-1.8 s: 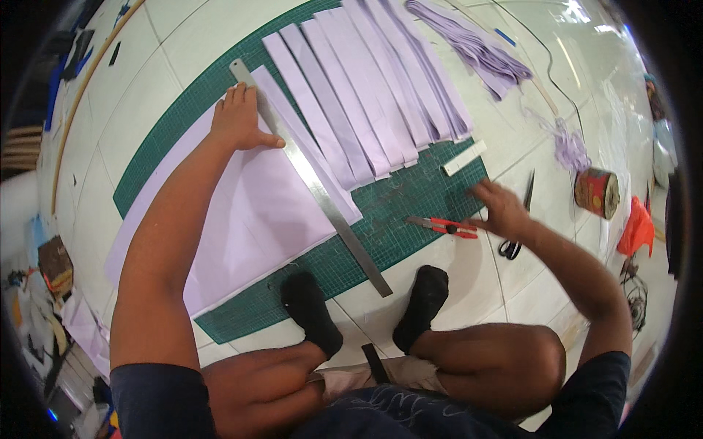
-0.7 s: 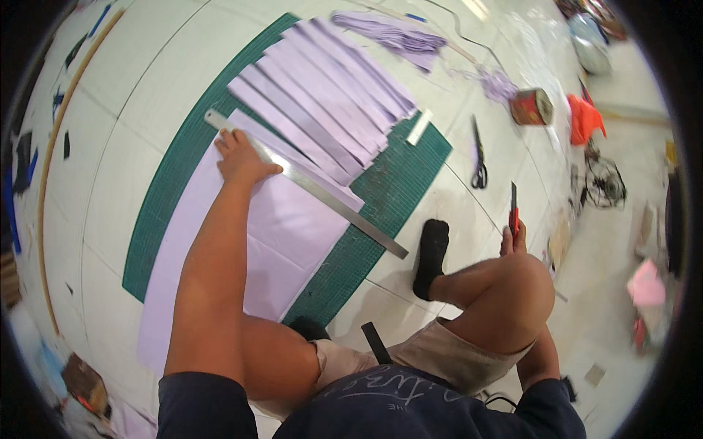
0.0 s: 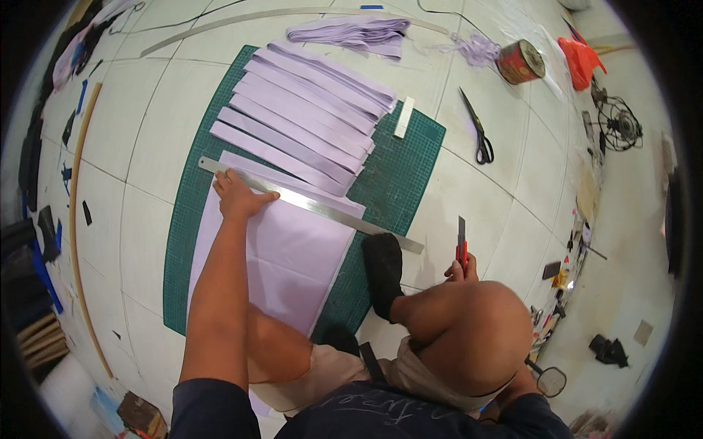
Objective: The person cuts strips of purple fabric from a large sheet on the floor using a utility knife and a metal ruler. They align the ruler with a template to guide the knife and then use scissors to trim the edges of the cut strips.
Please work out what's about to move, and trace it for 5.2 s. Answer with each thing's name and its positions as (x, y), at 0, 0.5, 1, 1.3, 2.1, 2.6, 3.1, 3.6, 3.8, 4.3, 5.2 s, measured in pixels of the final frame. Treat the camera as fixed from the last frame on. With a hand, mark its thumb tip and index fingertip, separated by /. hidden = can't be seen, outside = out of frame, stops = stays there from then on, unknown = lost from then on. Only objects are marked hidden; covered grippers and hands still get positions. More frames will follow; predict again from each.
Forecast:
long metal ruler: (308, 204) (287, 198) (316, 209) (321, 211) (275, 192) (297, 200) (291, 200) (315, 211) (321, 213) (273, 191) (286, 197)
red utility knife: (461, 248) (291, 175) (223, 172) (221, 170) (232, 186) (353, 224) (312, 204) (216, 174) (218, 174) (234, 184) (308, 199)
left hand: (272, 199)/(225, 172) (246, 191)/(225, 175) (238, 184)/(208, 161) (240, 183)/(210, 155) (241, 183)/(226, 153) (235, 182)/(224, 152) (237, 183)/(215, 150) (238, 184)/(210, 150) (239, 182)/(214, 147) (238, 183)/(227, 152) (238, 183)/(209, 145)
right hand: (451, 265)/(454, 256) (328, 201)/(333, 188) (256, 185)/(263, 175) (251, 183)/(256, 173) (289, 195)/(292, 184) (398, 239)/(402, 229) (372, 221)/(377, 208) (247, 185)/(255, 175) (248, 184)/(255, 175) (283, 195)/(285, 183) (367, 218)/(373, 205)

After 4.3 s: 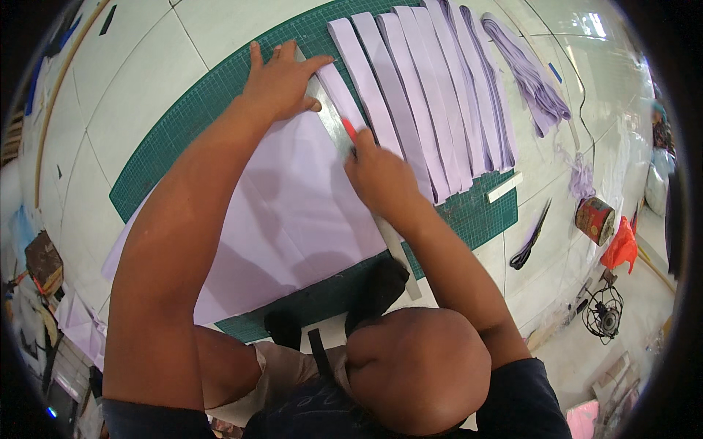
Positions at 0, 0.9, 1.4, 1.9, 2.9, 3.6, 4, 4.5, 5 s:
long metal ruler: (341, 143) (352, 162) (374, 210) (372, 204) (356, 170) (376, 213) (374, 206) (345, 152) (358, 170)
red utility knife: (349, 130) (418, 227) (325, 90) (322, 83) (416, 270) (325, 94) (327, 90) (353, 136) (418, 272)
left hand: (310, 103)/(327, 59) (309, 102)/(317, 36) (312, 103)/(311, 34) (310, 103)/(324, 58) (305, 100)/(321, 57) (312, 104)/(309, 40) (309, 102)/(315, 48) (310, 102)/(322, 58) (309, 100)/(321, 57)
right hand: (353, 159)/(364, 148) (411, 249)/(425, 241) (320, 113)/(338, 114) (325, 114)/(340, 108) (417, 292)/(428, 283) (322, 120)/(341, 118) (323, 114)/(342, 113) (359, 164)/(370, 153) (415, 290)/(427, 284)

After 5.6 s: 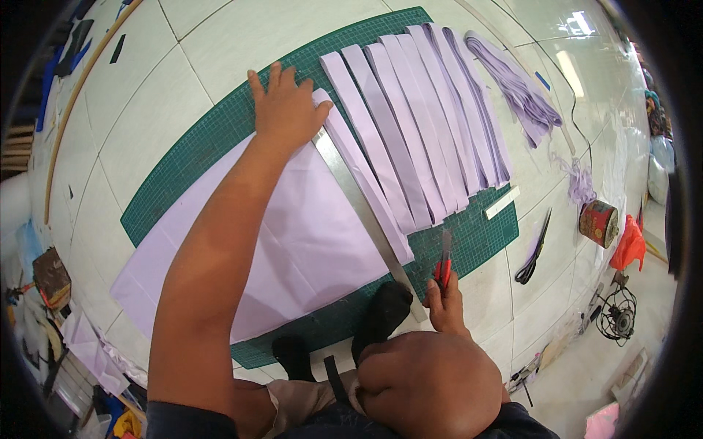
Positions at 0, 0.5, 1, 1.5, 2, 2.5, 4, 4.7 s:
red utility knife: (444, 270) (435, 270) (368, 211) (359, 188) (383, 232) (425, 294) (434, 281) (419, 286)
left hand: (319, 109)/(306, 84) (327, 98)/(317, 91) (321, 111)/(314, 86) (324, 166)/(332, 132) (326, 166)/(332, 133) (325, 164)/(329, 131) (290, 156)/(277, 117) (296, 164)/(285, 122)
right hand: (429, 282)/(436, 278) (421, 284)/(428, 276) (367, 237)/(382, 230) (358, 213)/(373, 210) (387, 254)/(399, 250) (428, 309)/(438, 300) (416, 294)/(432, 294) (410, 304)/(423, 299)

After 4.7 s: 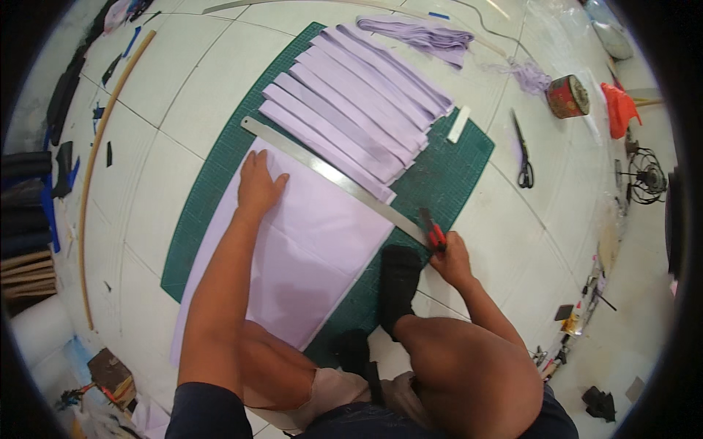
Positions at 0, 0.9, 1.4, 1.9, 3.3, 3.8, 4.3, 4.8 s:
long metal ruler: (335, 177) (328, 193) (341, 199) (336, 198) hidden (335, 198) (324, 185) (319, 182)
small white rectangular template: (458, 124) (458, 124) (458, 124) (458, 124) (406, 206) (407, 207) (347, 138) (284, 121)
red utility knife: (435, 234) (427, 254) (439, 253) (438, 256) (438, 184) (436, 185) (387, 101) (306, 84)
right hand: (436, 255)/(445, 243) (415, 267)/(427, 254) (424, 267)/(439, 259) (426, 269)/(439, 263) (416, 197)/(422, 190) (415, 196)/(422, 187) (360, 121)/(372, 114) (293, 106)/(303, 103)

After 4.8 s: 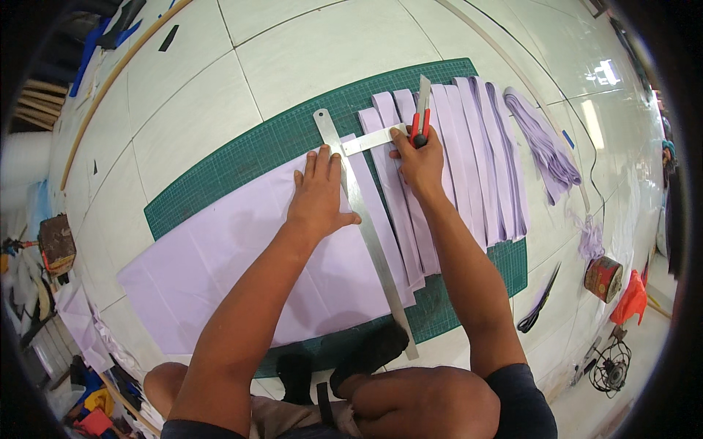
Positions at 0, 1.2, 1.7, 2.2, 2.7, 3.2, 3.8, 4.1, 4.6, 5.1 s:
long metal ruler: (366, 225) (364, 232) (362, 237) (364, 241) (359, 238) (363, 239) (381, 284) (384, 287) (362, 222) (365, 234)
small white rectangular template: (373, 139) (423, 220) (424, 299) (421, 294) (431, 289) (466, 287) stops
red utility knife: (422, 119) (489, 208) (467, 300) (459, 293) (470, 289) (445, 227) (348, 168) (350, 168) (371, 214) (411, 329)
left hand: (353, 220)/(333, 156) (349, 217)/(330, 153) (342, 207)/(327, 147) (342, 206)/(324, 144) (341, 207)/(325, 145) (332, 172)/(325, 135) (334, 176)/(326, 126) (337, 174)/(338, 124) (335, 173)/(352, 135) (330, 170)/(348, 132)
right hand: (394, 132)/(404, 133) (451, 212)/(459, 203) (444, 299)/(450, 294) (439, 292)/(448, 284) (453, 290)/(461, 285) (435, 251)/(446, 238) (348, 195)/(359, 191) (348, 194)/(360, 190) (374, 243)/(383, 236) (408, 348)/(419, 340)

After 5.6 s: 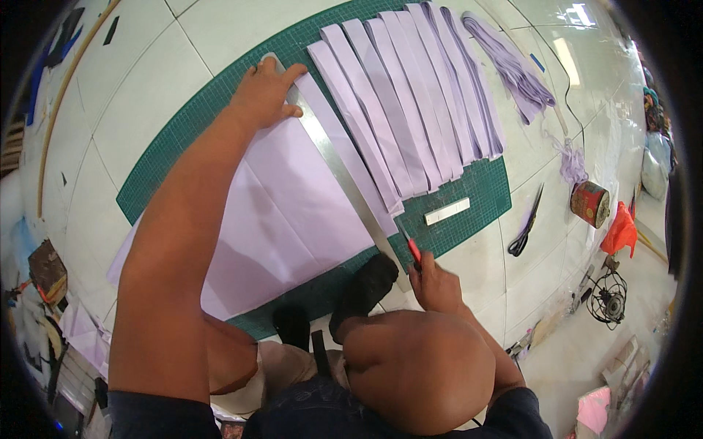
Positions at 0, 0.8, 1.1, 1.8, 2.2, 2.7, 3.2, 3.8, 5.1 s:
long metal ruler: (338, 168) (359, 211) (357, 203) (337, 163) (335, 160) (360, 217) (320, 140) (339, 164) (355, 199)
red utility knife: (413, 248) (307, 100) (307, 98) (408, 268) (356, 142) (304, 100) (326, 125) (407, 267) (306, 97)
left hand: (293, 112)/(302, 69) (296, 111)/(301, 59) (295, 112)/(305, 71) (294, 108)/(308, 68) (296, 110)/(298, 53) (297, 112)/(299, 58) (294, 111)/(303, 70) stops
right hand: (407, 269)/(419, 261) (309, 125)/(323, 119) (315, 129)/(327, 121) (410, 285)/(421, 279) (355, 169)/(370, 163) (304, 126)/(318, 120) (332, 153)/(341, 143) (409, 286)/(420, 280) (314, 126)/(325, 119)

